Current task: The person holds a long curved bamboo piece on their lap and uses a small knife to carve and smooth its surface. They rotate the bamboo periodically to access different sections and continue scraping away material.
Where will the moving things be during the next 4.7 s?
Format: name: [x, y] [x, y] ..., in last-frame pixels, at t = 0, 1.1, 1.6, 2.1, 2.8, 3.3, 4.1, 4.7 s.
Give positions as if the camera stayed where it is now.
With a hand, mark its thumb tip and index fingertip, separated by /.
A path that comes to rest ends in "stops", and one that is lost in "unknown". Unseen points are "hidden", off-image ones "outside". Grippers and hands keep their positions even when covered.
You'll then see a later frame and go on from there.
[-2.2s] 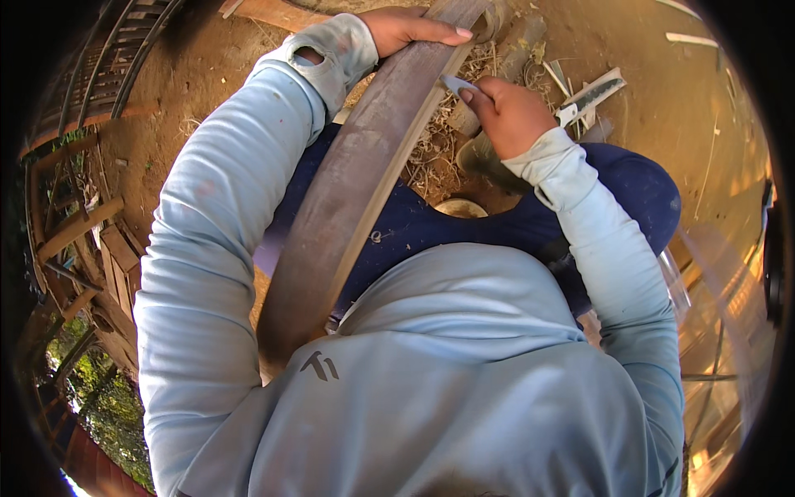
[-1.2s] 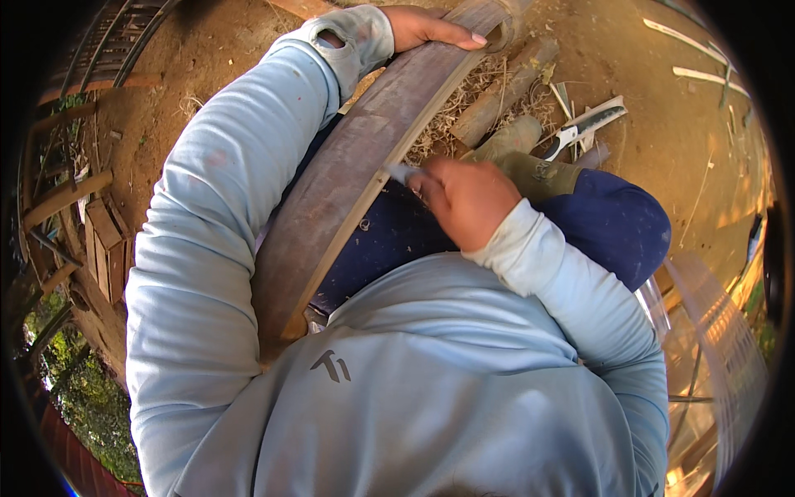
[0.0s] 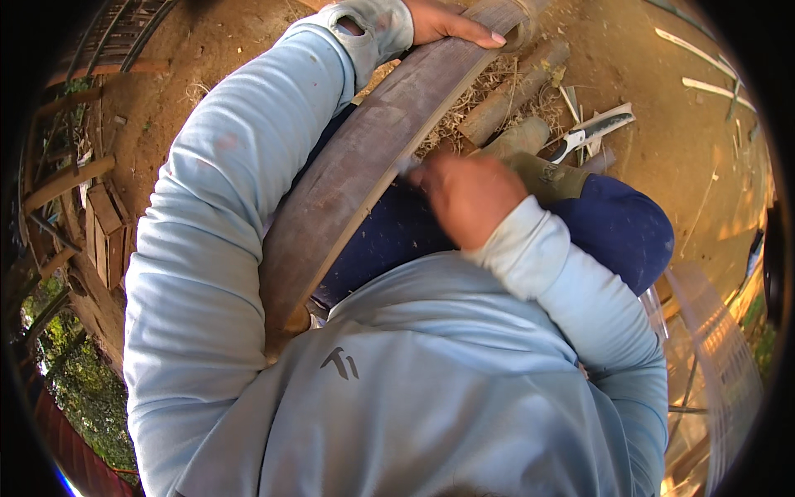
small carving knife: [411, 168] [448, 110] [396, 187] [374, 238] [494, 111] [465, 118] [474, 103] [483, 94]
left hand: [502, 41]/[507, 39] [496, 32]/[499, 36] [493, 30]/[503, 31] [489, 26]/[497, 37] [496, 45]/[498, 45] [492, 65]/[484, 57] [487, 59]/[486, 49] [490, 63]/[489, 50]
right hand: [417, 172]/[435, 178] [442, 133]/[454, 143] [417, 184]/[431, 189] [400, 223]/[414, 220] [501, 130]/[491, 96] [484, 139]/[481, 129] [491, 123]/[498, 121] [499, 111]/[502, 111]

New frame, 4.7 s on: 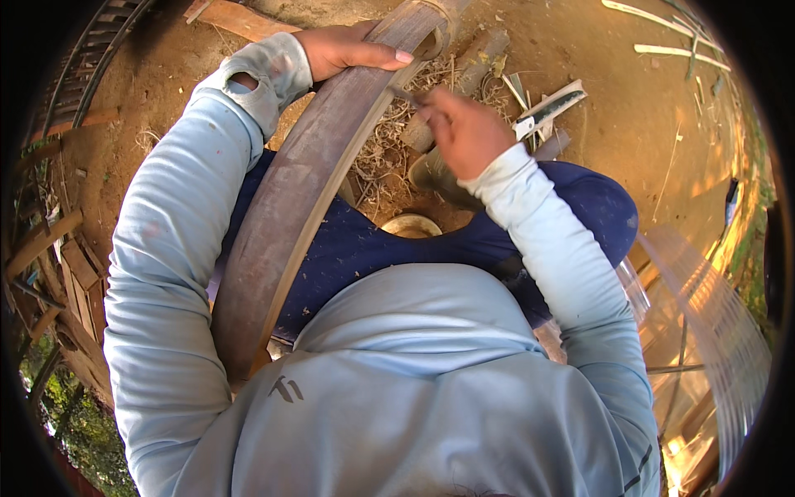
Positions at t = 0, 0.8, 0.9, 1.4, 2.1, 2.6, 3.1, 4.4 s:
small carving knife: [410, 98] [408, 105] [420, 89] [420, 88] [432, 79] [426, 82] [418, 94] [429, 78]
left hand: [411, 66]/[415, 50] [415, 66]/[410, 46] [413, 67]/[410, 49] [415, 70]/[412, 51] [418, 65]/[414, 47] [413, 73]/[408, 45] [409, 67]/[404, 38] [412, 68]/[400, 38]
right hand: [428, 112]/[432, 112] [432, 110]/[433, 107] [434, 104]/[435, 100] [432, 102]/[433, 103] [444, 95]/[443, 88] [442, 95]/[443, 89] [439, 104]/[437, 99] [437, 83]/[437, 80]

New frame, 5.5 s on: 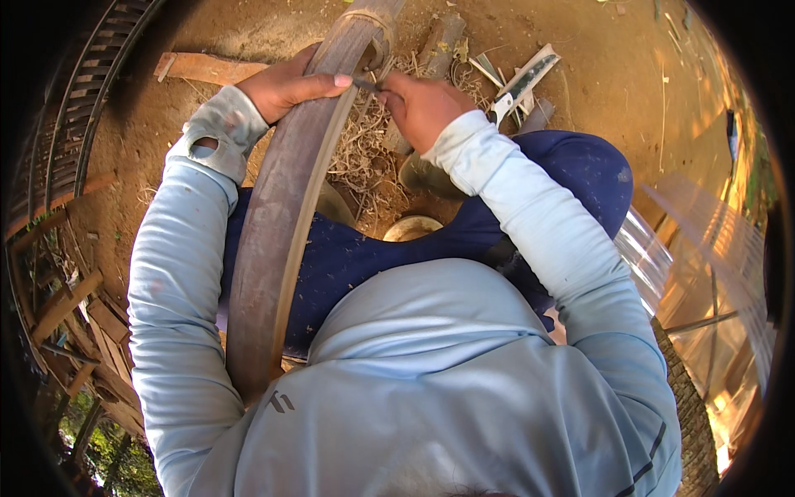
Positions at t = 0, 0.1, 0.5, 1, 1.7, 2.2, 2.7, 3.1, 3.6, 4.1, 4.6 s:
small carving knife: [369, 86] [364, 103] [369, 87] [371, 88] [374, 101] [351, 118] [356, 116] [363, 99] [363, 100] [370, 92] [369, 91]
right hand: [388, 102]/[391, 97] [384, 113]/[387, 108] [389, 98]/[393, 95] [389, 98]/[393, 95] [387, 110]/[389, 108] [375, 130]/[373, 122] [383, 119]/[379, 116] [385, 112]/[382, 108] [384, 111]/[381, 105] [387, 99]/[387, 97] [387, 99]/[386, 96]

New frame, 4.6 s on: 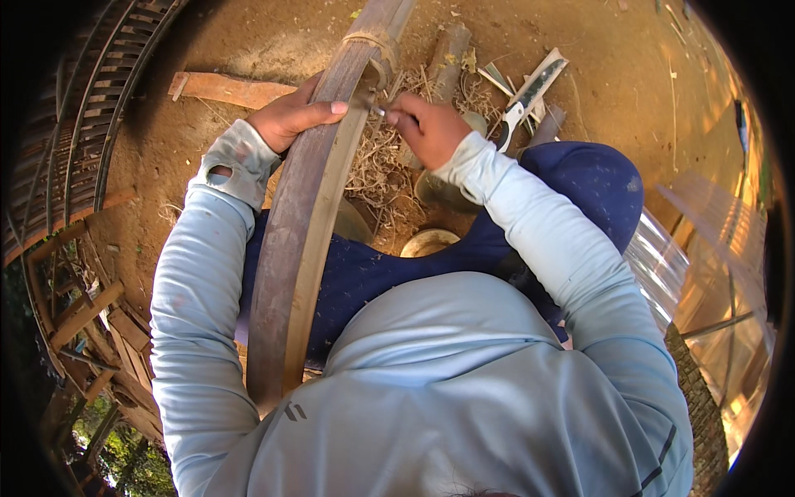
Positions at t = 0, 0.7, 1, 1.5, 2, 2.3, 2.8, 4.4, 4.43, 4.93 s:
small carving knife: [376, 111] [382, 99] [393, 114] [403, 91] [388, 92] [381, 90] [404, 100] [379, 99] [378, 99] [413, 88]
left hand: [347, 106]/[343, 79] [343, 105]/[343, 81] [348, 103]/[350, 79] [356, 109]/[353, 79] [358, 114]/[350, 79] [358, 114]/[351, 77] [371, 117]/[355, 78] [346, 110]/[347, 82] [346, 111]/[346, 82] [361, 115]/[355, 80]
right hand: [394, 118]/[394, 115] [396, 113]/[397, 108] [405, 121]/[405, 127] [419, 103]/[421, 96] [420, 101]/[413, 98] [407, 97]/[402, 94] [431, 109]/[430, 106] [396, 107]/[386, 95] [397, 106]/[388, 96] [408, 106]/[420, 103]

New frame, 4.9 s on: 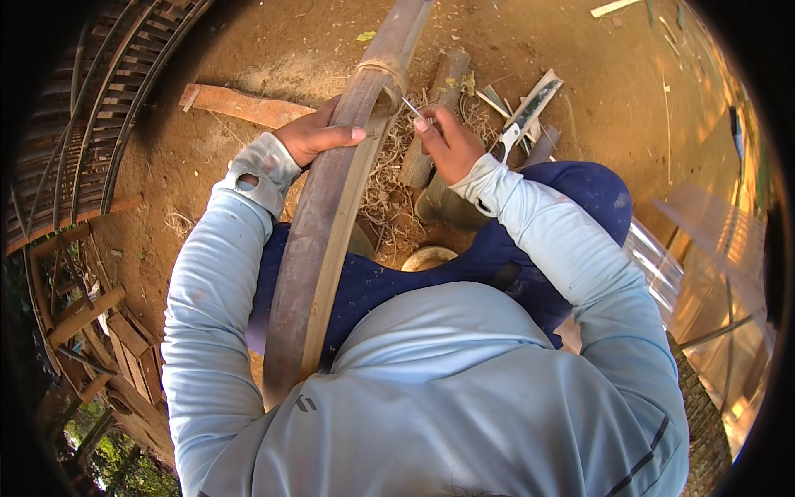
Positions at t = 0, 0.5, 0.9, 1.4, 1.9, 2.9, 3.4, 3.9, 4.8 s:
small carving knife: [415, 111] [416, 104] [415, 107] [417, 124] [396, 122] [397, 116] [398, 117] [404, 116] [392, 131]
right hand: [410, 127]/[422, 124] [385, 119]/[388, 128] [388, 123]/[389, 133] [395, 145]/[402, 148] [400, 133]/[402, 134] [411, 132]/[409, 126] [401, 131]/[402, 127] [410, 130]/[415, 128] [392, 147]/[399, 142]

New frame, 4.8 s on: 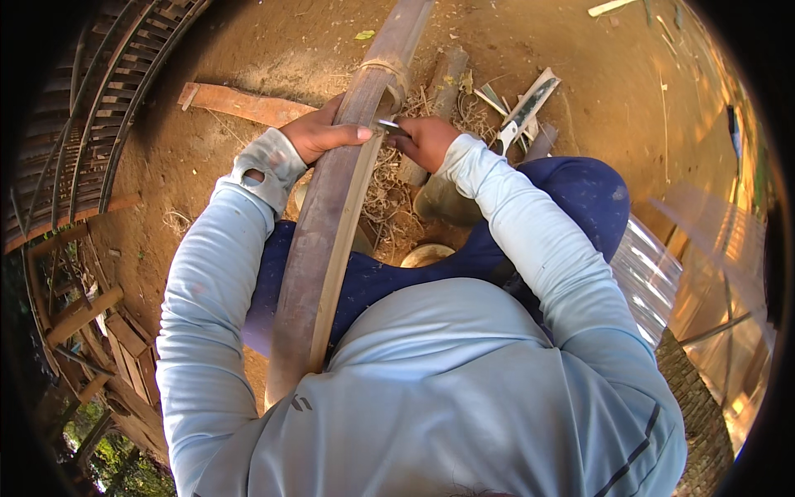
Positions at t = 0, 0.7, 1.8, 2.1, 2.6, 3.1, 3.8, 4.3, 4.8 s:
long brown bamboo piece: [334, 188] [334, 188] [334, 188] [335, 183] [335, 176] [337, 172] [334, 173] [343, 155] [364, 102]
small carving knife: [393, 128] [438, 133] [383, 153] [381, 137] [372, 144] [381, 129] [379, 125] [378, 128] [378, 121]
left hand: [373, 131]/[362, 100] [373, 134]/[361, 100] [377, 138]/[366, 95] [374, 137]/[358, 92] [371, 138]/[359, 92] [371, 138]/[358, 92] [367, 138]/[353, 93] stops
right hand: [393, 143]/[399, 139] [422, 151]/[433, 120] [390, 160]/[409, 151] [380, 145]/[398, 151] [382, 151]/[395, 152] [384, 141]/[397, 143] [379, 130]/[386, 140] [391, 144]/[382, 117] [392, 129]/[388, 116]

